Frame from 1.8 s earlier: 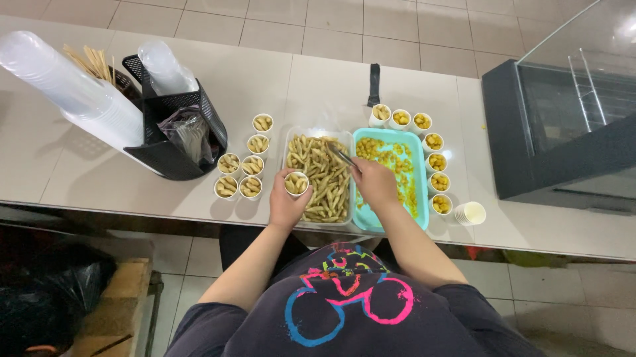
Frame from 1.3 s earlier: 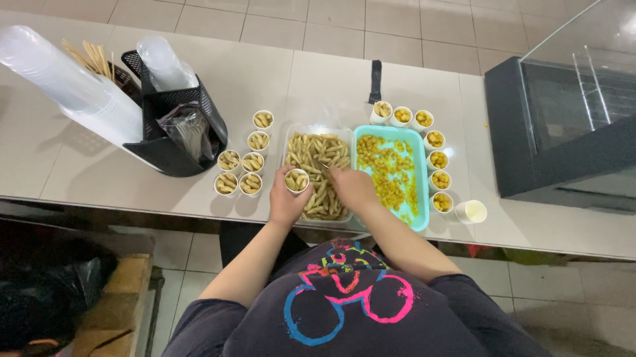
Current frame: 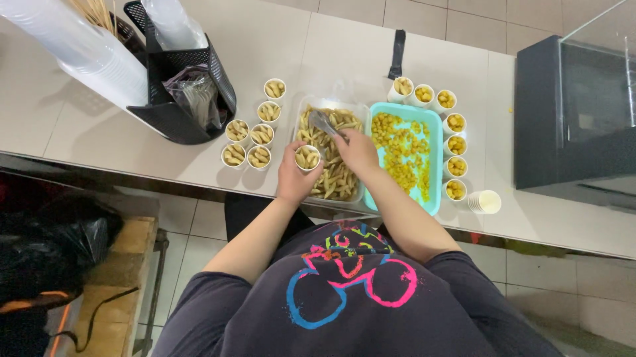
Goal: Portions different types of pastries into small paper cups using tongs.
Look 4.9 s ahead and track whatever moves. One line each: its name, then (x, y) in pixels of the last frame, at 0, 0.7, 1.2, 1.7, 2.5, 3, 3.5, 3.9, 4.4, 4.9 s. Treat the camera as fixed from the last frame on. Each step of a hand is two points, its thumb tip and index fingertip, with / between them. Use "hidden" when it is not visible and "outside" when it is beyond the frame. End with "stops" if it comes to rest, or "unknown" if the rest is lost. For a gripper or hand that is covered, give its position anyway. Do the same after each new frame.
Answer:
paper cup filled with stick pastries: (307, 158) (307, 157) (307, 159) (305, 156) (302, 154) (300, 151) (321, 165) (348, 169) (354, 174) (364, 180)
metal tongs: (327, 126) (329, 146) (325, 150) (327, 149) (338, 151) (351, 160) (380, 160) (397, 185) stops
left hand: (322, 163)/(303, 143) (320, 164)/(301, 141) (319, 165)/(299, 138) (318, 162)/(299, 139) (317, 160)/(299, 141) (316, 157)/(298, 138) (335, 172)/(321, 151) (361, 178)/(350, 155) (367, 184)/(358, 162) (375, 193)/(372, 166)
right hand: (334, 136)/(339, 133) (350, 164)/(345, 155) (343, 168)/(340, 157) (346, 167)/(344, 158) (356, 171)/(354, 159) (361, 178)/(366, 166) (380, 180)/(393, 178) (396, 199)/(413, 202) (389, 206)/(417, 196) (373, 203)/(386, 172)

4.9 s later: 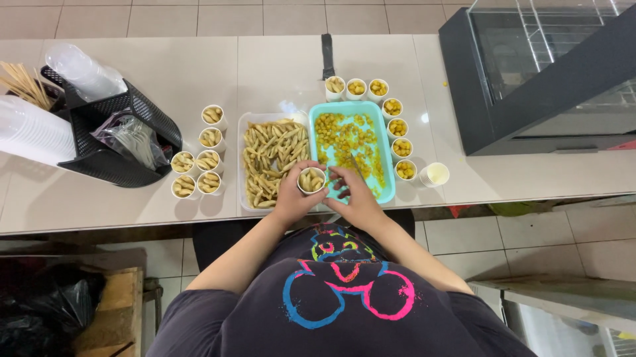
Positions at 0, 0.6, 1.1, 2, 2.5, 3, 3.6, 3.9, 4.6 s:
paper cup filled with stick pastries: (311, 180) (320, 184) (322, 177) (323, 112) (308, 76) (310, 83) (310, 82) (318, 85) (318, 85)
left hand: (326, 191)/(317, 166) (328, 204)/(323, 160) (304, 179)/(294, 144) (294, 158)/(269, 125) (296, 160)/(270, 125) (295, 160)/(269, 125) (297, 163)/(271, 128) (296, 161)/(272, 128) (320, 162)/(314, 142)
right hand: (325, 201)/(330, 168) (314, 202)/(320, 169) (312, 194)/(319, 163) (311, 125)/(322, 99) (300, 87)/(310, 63) (302, 95)/(311, 74) (303, 95)/(312, 74) (296, 102)/(309, 70) (359, 182)/(383, 152)

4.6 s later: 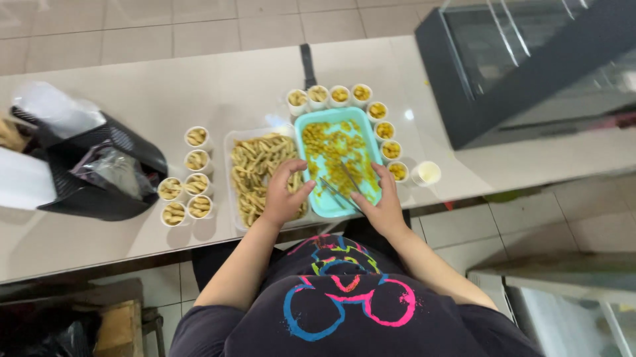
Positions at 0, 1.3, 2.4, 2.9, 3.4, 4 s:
stack of empty paper cups: (426, 174) (426, 171) (422, 186) (367, 215) (334, 250) (340, 232)
left hand: (313, 182)/(304, 164) (410, 182)/(409, 171) (434, 207)/(424, 167) (382, 243)/(375, 192) (339, 279)/(348, 235) (351, 262)/(339, 216)
right hand: (353, 197)/(372, 165) (409, 174)/(436, 160) (404, 203)/(417, 179) (356, 239)/(350, 210) (330, 278)/(319, 259) (347, 221)/(327, 230)

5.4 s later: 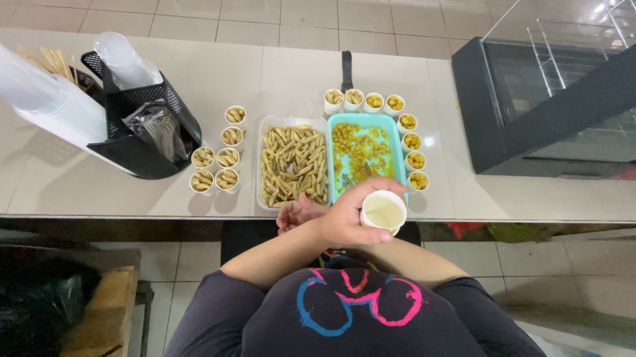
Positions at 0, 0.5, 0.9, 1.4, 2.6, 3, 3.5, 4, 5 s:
stack of empty paper cups: (383, 214) (366, 201) (343, 195) (339, 199) (447, 202) (441, 190) (444, 176) stops
single empty paper cup: hidden hidden hidden (330, 197) (400, 186) (395, 183) (361, 170) (277, 177) (298, 180)
left hand: (389, 238)/(402, 192) (371, 224)/(385, 178) (346, 218)/(354, 170) (342, 219)/(340, 180) (410, 205)/(410, 174) (404, 201)/(406, 174) (372, 187)/(368, 156) (294, 186)/(279, 160) (312, 194)/(302, 163)
right hand: (301, 190)/(281, 218) (303, 201)/(282, 221) (336, 198)/(322, 214) (332, 230)/(326, 204) (426, 202)/(445, 199) (423, 191)/(445, 188) (427, 199)/(454, 188) (428, 193)/(473, 198) (509, 181)/(529, 169)

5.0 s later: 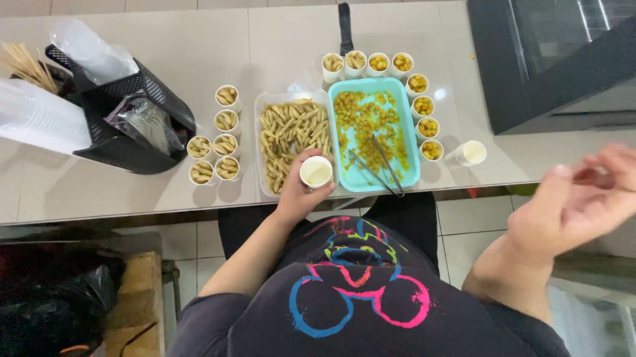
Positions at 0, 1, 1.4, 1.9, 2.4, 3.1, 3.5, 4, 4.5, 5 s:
stack of empty paper cups: (470, 154) (470, 154) (478, 161) (500, 157) (399, 134) (365, 146) (408, 148) (489, 154) (474, 158) (459, 156)
single empty paper cup: (316, 173) (432, 168) (420, 172) (406, 155) (349, 145) (322, 152) (357, 156) (410, 154) (412, 152) (407, 160)
left hand: (333, 187)/(319, 153) (441, 187)/(442, 159) (429, 191)/(431, 164) (418, 177)/(416, 145) (369, 165)/(357, 127) (341, 169)/(327, 132) (376, 176)/(367, 139) (422, 170)/(419, 144) (423, 172)/(422, 140) (415, 181)/(416, 148)
right hand: (570, 173)/(600, 162) (451, 173)/(489, 168) (450, 166)/(480, 160) (465, 167)/(496, 156) (380, 155)/(396, 126) (354, 168)/(366, 135) (385, 169)/(405, 140) (454, 167)/(488, 151) (445, 165)/(475, 158) (436, 164)/(463, 157)

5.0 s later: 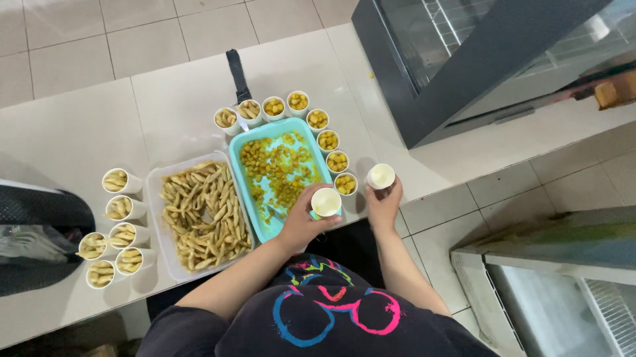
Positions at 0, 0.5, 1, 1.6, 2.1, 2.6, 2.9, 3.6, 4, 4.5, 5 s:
metal tongs: (277, 211) (277, 211) (280, 218) (258, 224) (208, 271) (228, 251) (263, 252) (277, 228) (256, 196) (287, 181) (260, 216)
single empty paper cup: (326, 202) (314, 203) (252, 220) (174, 247) (197, 235) (219, 220) (225, 221) (240, 215) stops
left hand: (339, 220)/(332, 188) (328, 221)/(319, 190) (271, 233)/(255, 204) (197, 246)/(168, 233) (216, 237)/(189, 224) (236, 224)/(208, 209) (242, 226)/(215, 209) (256, 223)/(234, 205) (258, 225)/(233, 204) stops
right hand: (367, 187)/(391, 172) (353, 216)/(366, 203) (308, 217)/(315, 195) (300, 215)/(303, 193) (266, 244)/(266, 228) (283, 233)/(286, 214) (313, 238)/(311, 217) (327, 226)/(321, 204) (300, 201)/(296, 180) (318, 181)/(324, 167) (301, 204)/(301, 183)

